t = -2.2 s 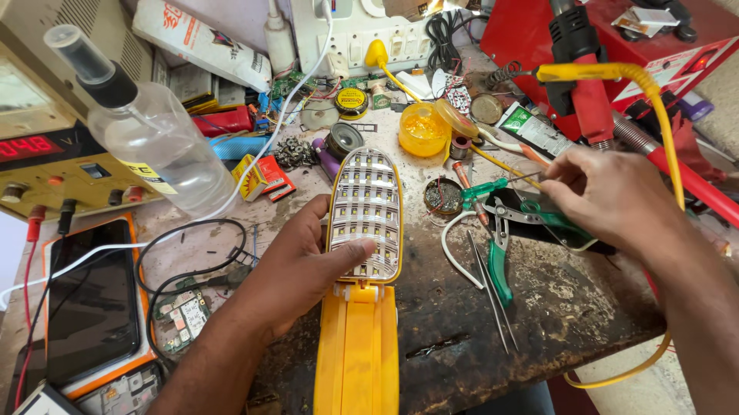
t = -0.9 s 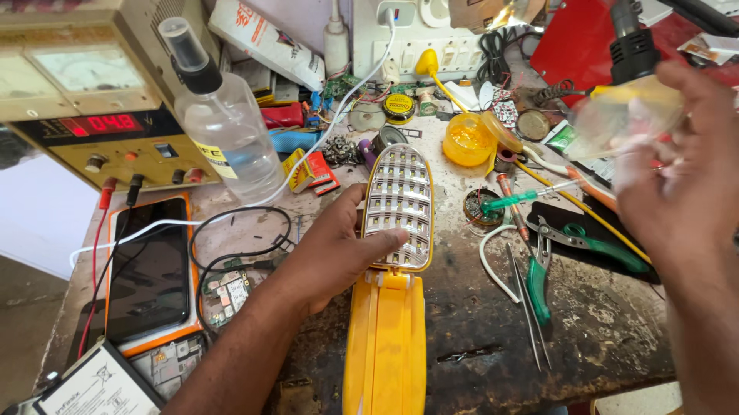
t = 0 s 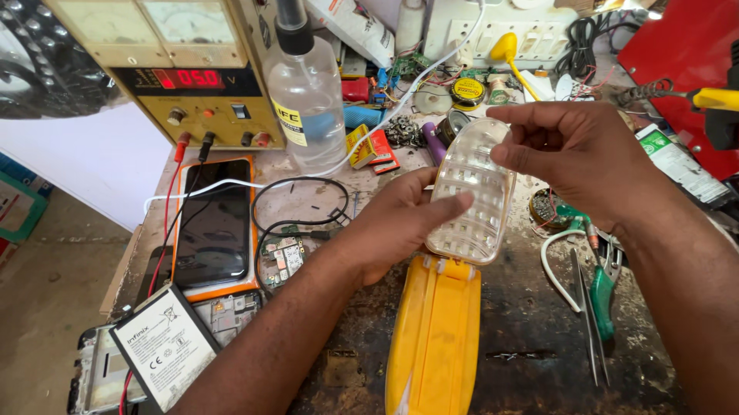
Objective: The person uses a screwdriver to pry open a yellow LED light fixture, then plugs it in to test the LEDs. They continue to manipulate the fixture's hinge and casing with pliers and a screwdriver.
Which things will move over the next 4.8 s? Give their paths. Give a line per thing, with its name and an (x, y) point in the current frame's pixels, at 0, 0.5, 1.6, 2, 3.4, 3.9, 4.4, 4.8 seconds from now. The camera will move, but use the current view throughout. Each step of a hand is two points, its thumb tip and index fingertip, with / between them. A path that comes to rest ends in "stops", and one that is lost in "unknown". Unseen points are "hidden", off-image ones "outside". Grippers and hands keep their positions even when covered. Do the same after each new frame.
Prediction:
yellow folding LED lamp: (448, 274) (441, 281) (435, 283) (424, 279) (427, 280) (432, 281) (433, 280) (429, 285)
clear plastic lamp cover: (473, 191) (466, 201) (449, 208) (443, 201) (439, 202) (449, 201) (450, 201) (449, 210)
green-handled screwdriver: (574, 213) (574, 213) (574, 213) (574, 213) (551, 181) (496, 125) (490, 134) (501, 137)
left hand: (463, 193)/(471, 188) (461, 213)/(464, 184) (472, 238)/(467, 198) (456, 224)/(451, 182) (470, 223)/(445, 143) (474, 222)/(428, 139) (477, 221)/(432, 135) (458, 183)/(442, 148)
right hand: (499, 155)/(493, 120) (491, 182)/(473, 152) (447, 150)/(457, 153) (616, 205)/(611, 187) (515, 189)/(511, 180) (465, 142)/(456, 132) (460, 143)/(461, 130) (467, 151)/(462, 142)

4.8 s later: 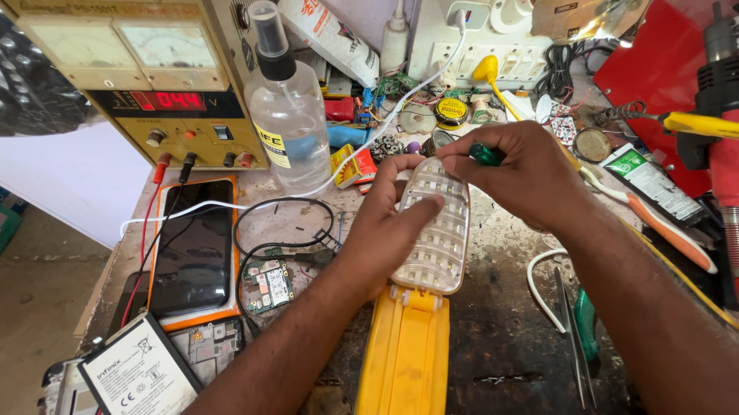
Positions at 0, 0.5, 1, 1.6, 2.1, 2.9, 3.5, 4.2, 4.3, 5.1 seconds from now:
clear plastic lamp cover: (434, 226) (434, 228) (433, 230) (434, 229) (433, 228) (429, 227) (422, 226) (418, 226) stops
green-handled screwdriver: (485, 154) (489, 124) (505, 111) (494, 114) (495, 111) (481, 120) (475, 130) (462, 129) (465, 129) (500, 198)
left hand: (443, 199)/(427, 163) (447, 197)/(452, 153) (447, 195)/(453, 159) (448, 196)/(452, 160) (450, 196)/(451, 159) (443, 196)/(444, 157) (437, 198)/(437, 161) (434, 198)/(432, 159) (433, 199)/(432, 160) (429, 209)/(398, 166)
right hand: (452, 166)/(447, 158) (483, 136)/(474, 114) (502, 113)/(537, 51) (490, 124)/(520, 63) (487, 124)/(502, 50) (461, 128)/(462, 54) (461, 127)/(455, 64) (445, 137)/(443, 76) (443, 135)/(448, 82) (484, 216)/(489, 206)

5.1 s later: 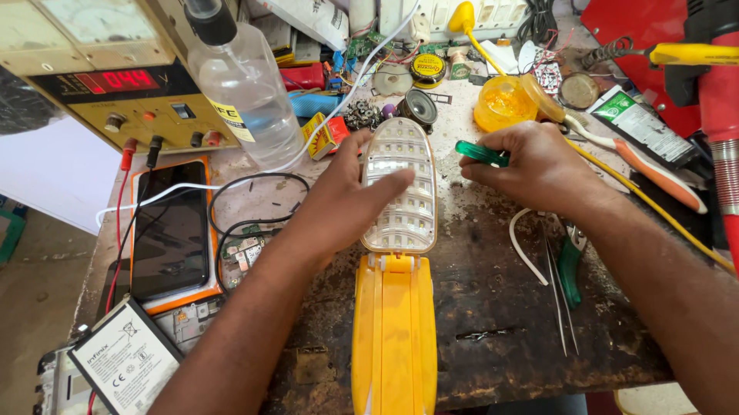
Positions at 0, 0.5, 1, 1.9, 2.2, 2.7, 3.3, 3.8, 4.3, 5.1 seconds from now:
yellow folding LED lamp: (396, 270) (403, 245) (408, 246) stops
clear plastic lamp cover: (400, 186) (399, 157) (404, 155) stops
green-handled screwdriver: (485, 154) (497, 130) (472, 183) (495, 135) (517, 142) (507, 161) (493, 163) (484, 148) (472, 138) (468, 147)
left hand: (408, 171)/(376, 130) (409, 166)/(401, 143) (421, 202)/(409, 148) (430, 199)/(405, 147) stops
right hand: (470, 175)/(475, 164) (468, 147)/(465, 140) (445, 194)/(435, 187) (498, 168)/(477, 135) (509, 156)/(518, 105) (503, 181)/(545, 109) (489, 182)/(516, 110) (483, 150)/(485, 80) (480, 151)/(452, 75) (475, 164)/(439, 80)

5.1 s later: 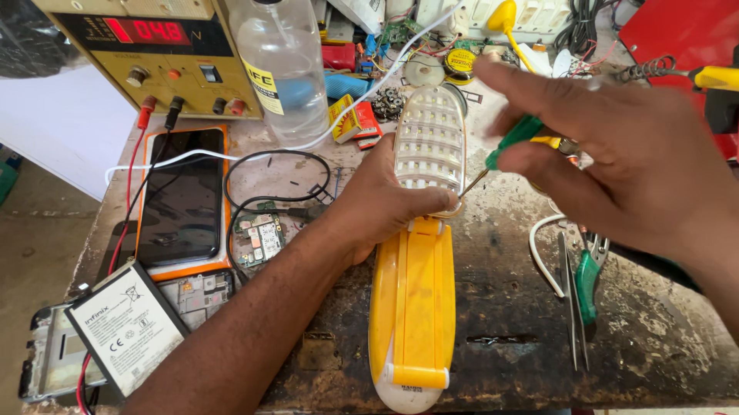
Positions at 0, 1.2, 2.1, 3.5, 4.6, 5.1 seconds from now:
yellow folding LED lamp: (421, 242) (417, 243) (419, 242) (450, 240) stops
clear plastic lamp cover: (431, 150) (429, 151) (433, 149) (479, 158) stops
green-handled screwdriver: (506, 146) (486, 178) (596, 232) (470, 160) (533, 103) (499, 121)
left hand: (450, 201)/(429, 144) (448, 200)/(430, 138) (395, 205)/(389, 196) (437, 192)/(451, 175) (441, 179)/(448, 172) (442, 179)/(449, 175)
right hand: (508, 165)/(488, 73) (477, 183)/(464, 137) (577, 247)/(579, 235) (451, 176)/(453, 166) (513, 122)/(547, 63) (487, 146)/(541, 64)

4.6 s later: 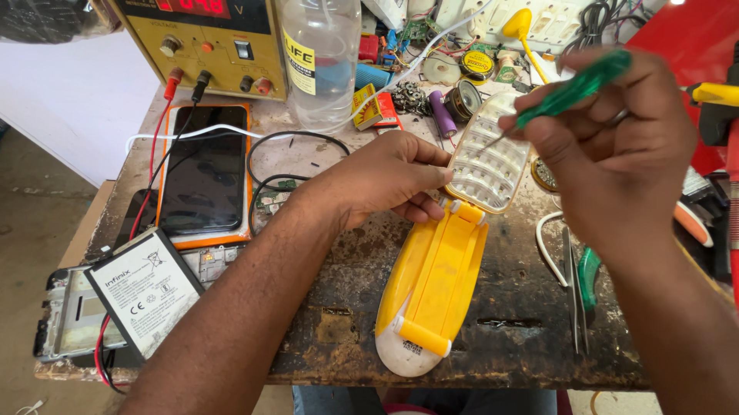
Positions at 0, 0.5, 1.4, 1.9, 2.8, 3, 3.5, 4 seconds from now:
clear plastic lamp cover: (491, 153) (490, 154) (489, 154) (488, 153) (487, 169) stops
green-handled screwdriver: (552, 104) (519, 118) (519, 111) (514, 117) (496, 129) (485, 139) stops
left hand: (452, 175)/(457, 169) (454, 174)/(457, 172) (453, 175)/(457, 176) (454, 179)/(459, 178) (471, 196)/(457, 178) stops
right hand: (531, 121)/(569, 67) (504, 143)/(566, 67) (501, 134)/(572, 55) (495, 143)/(560, 62) (479, 154)/(477, 74) (479, 162)/(457, 93) (486, 146)/(454, 82) (490, 147)/(455, 85)

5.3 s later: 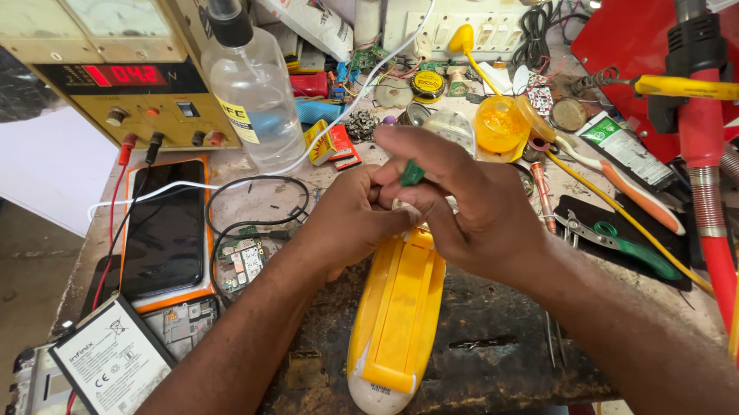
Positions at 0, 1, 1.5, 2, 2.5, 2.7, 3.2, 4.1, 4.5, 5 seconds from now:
yellow folding LED lamp: (412, 256) (406, 246) (442, 243) (526, 226) (431, 153) (372, 107) (384, 140) (370, 171) (368, 172) (384, 186)
clear plastic lamp cover: (445, 144) (426, 163) (401, 105) (417, 172) (436, 154) (445, 146) (473, 121) (421, 175) (417, 175) (427, 193)
green-handled screwdriver: (411, 176) (590, 185) (597, 196) stops
black power cord: (254, 219) (254, 219) (254, 219) (254, 219) (254, 219) (254, 219) (231, 242) (511, 214) (501, 218) (484, 221)
left hand: (416, 222)/(427, 193) (447, 232)/(389, 154) (447, 207)/(349, 88) (451, 191)/(405, 145) (482, 186)/(432, 138) (386, 174)/(382, 99) (335, 180)/(407, 159) (329, 137)/(387, 141) (329, 139)/(384, 145) (347, 153)/(397, 164)
right hand: (410, 190)/(391, 128) (562, 184)/(582, 149) (449, 319)/(424, 273) (524, 267)/(534, 207) (575, 147)/(528, 98) (407, 152)/(405, 125) (244, 238)/(232, 215) (523, 128)/(501, 104) (489, 142)/(481, 123) (478, 143)/(464, 111)

